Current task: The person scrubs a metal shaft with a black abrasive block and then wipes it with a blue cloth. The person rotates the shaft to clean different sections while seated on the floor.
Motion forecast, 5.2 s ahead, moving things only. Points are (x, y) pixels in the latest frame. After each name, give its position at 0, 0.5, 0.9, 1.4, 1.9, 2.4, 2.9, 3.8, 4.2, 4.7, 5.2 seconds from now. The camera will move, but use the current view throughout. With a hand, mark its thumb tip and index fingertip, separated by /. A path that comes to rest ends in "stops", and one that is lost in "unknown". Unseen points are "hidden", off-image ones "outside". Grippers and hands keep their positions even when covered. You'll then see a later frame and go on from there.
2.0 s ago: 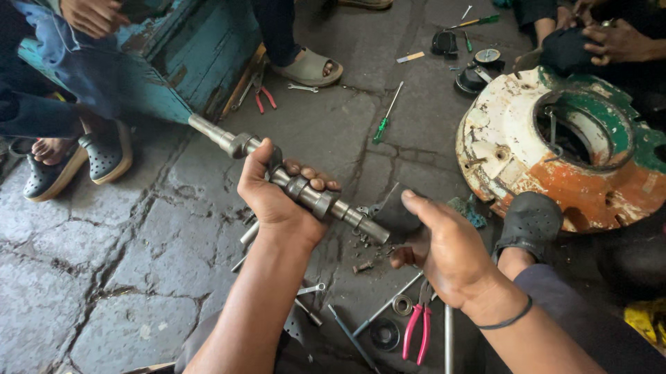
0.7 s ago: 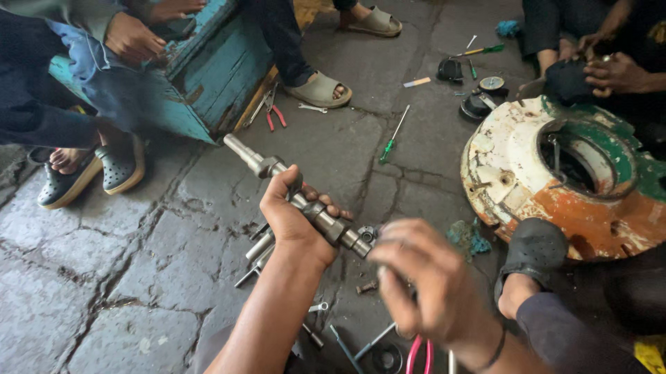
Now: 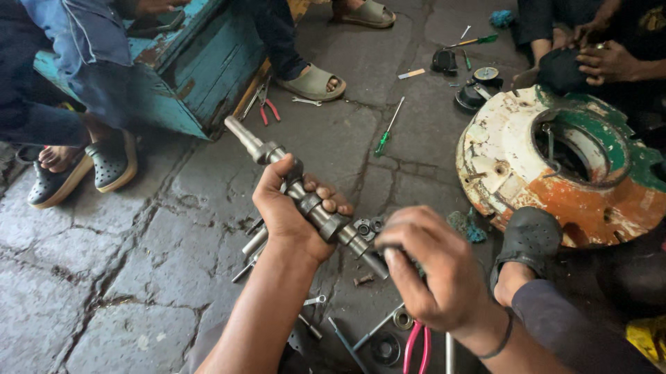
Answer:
steel camshaft: (305, 197) (304, 198) (300, 194) (296, 194) (288, 192) (288, 186) (288, 186) (290, 184) (286, 189) (286, 186) (292, 187)
black abrasive pad: (401, 257) (384, 257) (380, 268) (379, 270) (423, 225) (397, 236) (400, 237) (391, 232) (386, 255) (387, 241) (383, 242)
left hand: (286, 157)/(302, 188) (288, 158)/(302, 188) (284, 157)/(300, 186) (277, 157)/(295, 186) (261, 156)/(288, 187) (266, 154)/(294, 186) (269, 154)/(295, 186) (254, 150)/(291, 186) (254, 152)/(288, 184) (257, 149)/(287, 178) (262, 149)/(289, 181)
right hand: (391, 249)/(387, 243) (403, 254)/(385, 245) (400, 260)/(377, 252) (400, 265)/(378, 256) (416, 227)/(409, 217) (383, 262)/(377, 246) (385, 257)/(377, 244) (424, 222)/(395, 225) (367, 264)/(382, 242) (368, 241)/(382, 224) (363, 241)/(382, 235)

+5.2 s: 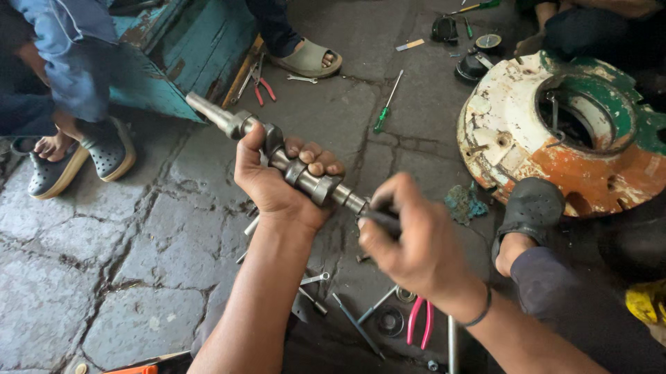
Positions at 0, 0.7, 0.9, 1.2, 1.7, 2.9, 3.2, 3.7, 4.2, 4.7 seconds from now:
black abrasive pad: (383, 219) (378, 227) (382, 221) (382, 225) (379, 232) (389, 236) (395, 239) (394, 244) (403, 234) (398, 238)
right hand: (362, 219)/(381, 211) (363, 226)/(381, 217) (374, 218)/(379, 221) (374, 213)/(373, 219) (356, 229)/(377, 216) (374, 215)/(373, 232) (378, 220)/(375, 235) (382, 241)/(399, 227) (391, 226)/(370, 232) (383, 239)/(399, 221)

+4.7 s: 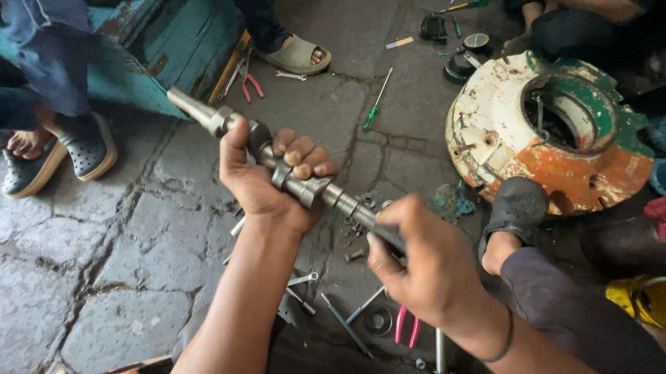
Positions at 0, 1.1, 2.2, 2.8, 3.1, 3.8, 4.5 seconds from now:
black abrasive pad: (388, 237) (391, 231) (396, 245) (382, 237) (376, 236) stops
right hand: (372, 238)/(389, 220) (375, 228)/(394, 212) (366, 211)/(365, 236) (359, 214)/(360, 234) (366, 229)/(367, 234) (348, 234)/(371, 218) (353, 227)/(371, 217)

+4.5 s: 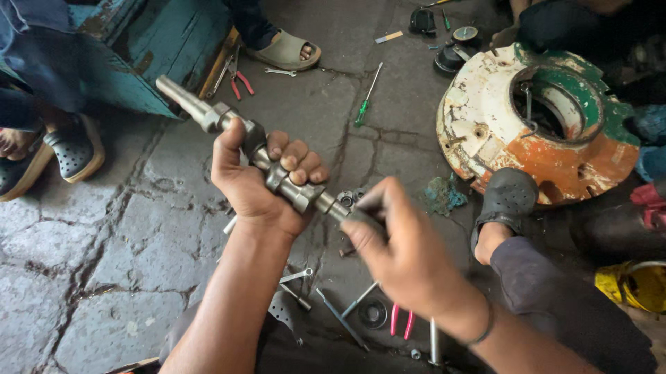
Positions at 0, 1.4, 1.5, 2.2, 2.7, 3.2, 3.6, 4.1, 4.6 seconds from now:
steel camshaft: (265, 165) (256, 162) (261, 155) (262, 171) (260, 168) (269, 177) (261, 172) (258, 171) (252, 160)
black abrasive pad: (366, 223) (376, 235) (376, 238) (367, 228) (367, 228) (375, 229) (367, 227) (403, 214) (404, 190)
left hand: (226, 124)/(266, 161) (189, 117)/(256, 156) (214, 112)/(277, 149) (278, 121)/(280, 143) (277, 126)/(280, 145) (281, 129)/(284, 142) (277, 128)/(281, 142) (274, 129)/(279, 150) (275, 130)/(281, 154)
right hand: (344, 220)/(362, 209) (355, 240)/(371, 220) (356, 236)/(371, 220) (351, 228)/(368, 214) (349, 235)/(364, 218) (360, 212)/(359, 221) (351, 229)/(359, 212) (407, 185)/(397, 196) (447, 157)/(404, 170)

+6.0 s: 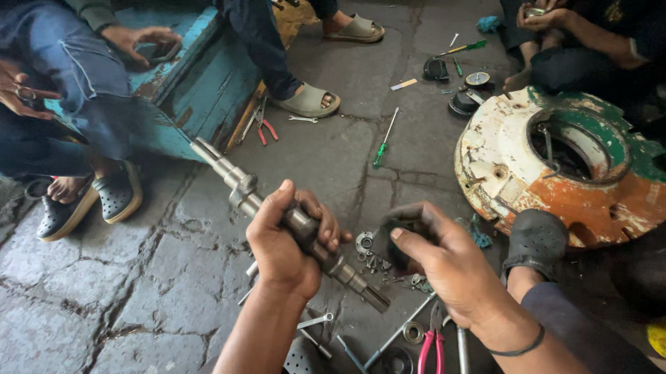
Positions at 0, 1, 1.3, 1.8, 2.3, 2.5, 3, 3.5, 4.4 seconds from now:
steel camshaft: (290, 220) (333, 243) (325, 239) (299, 240) (200, 295) (218, 314) (246, 262) (258, 237) (251, 226)
black abrasive pad: (398, 242) (403, 242) (394, 243) (344, 228) (215, 269) (236, 286) (267, 233) (292, 213) (280, 199)
blue-green frayed rag: (477, 234) (477, 234) (477, 234) (477, 234) (477, 234) (487, 226) (547, 283) (259, 306) (266, 294)
left hand: (284, 184)/(312, 213) (336, 221)/(375, 224) (331, 211)/(367, 218) (291, 193)/(300, 203) (166, 251)/(197, 270) (193, 271)/(220, 286) (236, 223)/(253, 238) (271, 197)/(275, 211) (258, 182)/(261, 193)
right hand: (397, 234)/(389, 225) (398, 223)/(411, 216) (406, 231)/(404, 231) (458, 256)/(458, 258) (466, 235)/(485, 225) (462, 234)/(467, 232) (526, 217)/(545, 205) (335, 286)/(306, 280) (326, 305)/(311, 273)

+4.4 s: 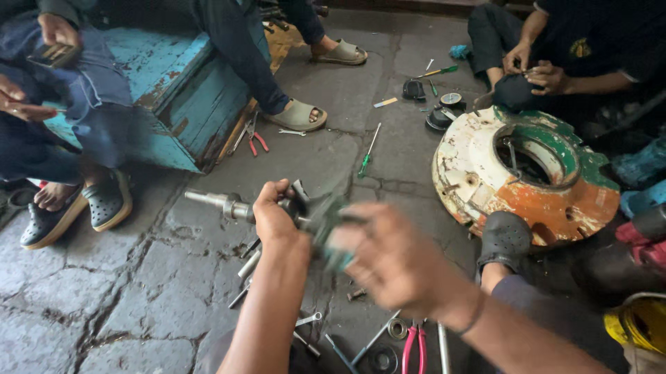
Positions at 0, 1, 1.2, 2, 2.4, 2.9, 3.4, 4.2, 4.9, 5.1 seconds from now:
steel camshaft: (273, 216) (296, 214) (288, 214) (300, 220) (298, 220) (308, 219) (288, 212) (285, 210) (279, 207) (279, 206)
black abrasive pad: (299, 192) (332, 188) (333, 189) (340, 192) (344, 193) (363, 190) (333, 182) (329, 178) stops
blue-green frayed rag: (333, 234) (417, 205) (347, 235) (388, 193) (396, 245) (424, 256) (430, 245) (390, 252) (392, 247) (378, 259)
left hand: (280, 177)/(282, 187) (297, 186)/(299, 192) (303, 187)/(308, 193) (310, 195)/(311, 200) (312, 198)/(315, 203) (320, 199)/(334, 202) (292, 189)/(295, 196) (287, 189)/(291, 194) (278, 191)/(293, 197) (280, 190)/(294, 196)
right hand: (355, 266)/(344, 240) (425, 174)/(421, 159) (343, 253)/(335, 211) (406, 192)/(410, 191) (349, 260)/(356, 231) (371, 244)/(355, 260) (376, 264)/(379, 245) (361, 254)/(350, 254) (393, 253)/(358, 230) (354, 253)/(343, 247)

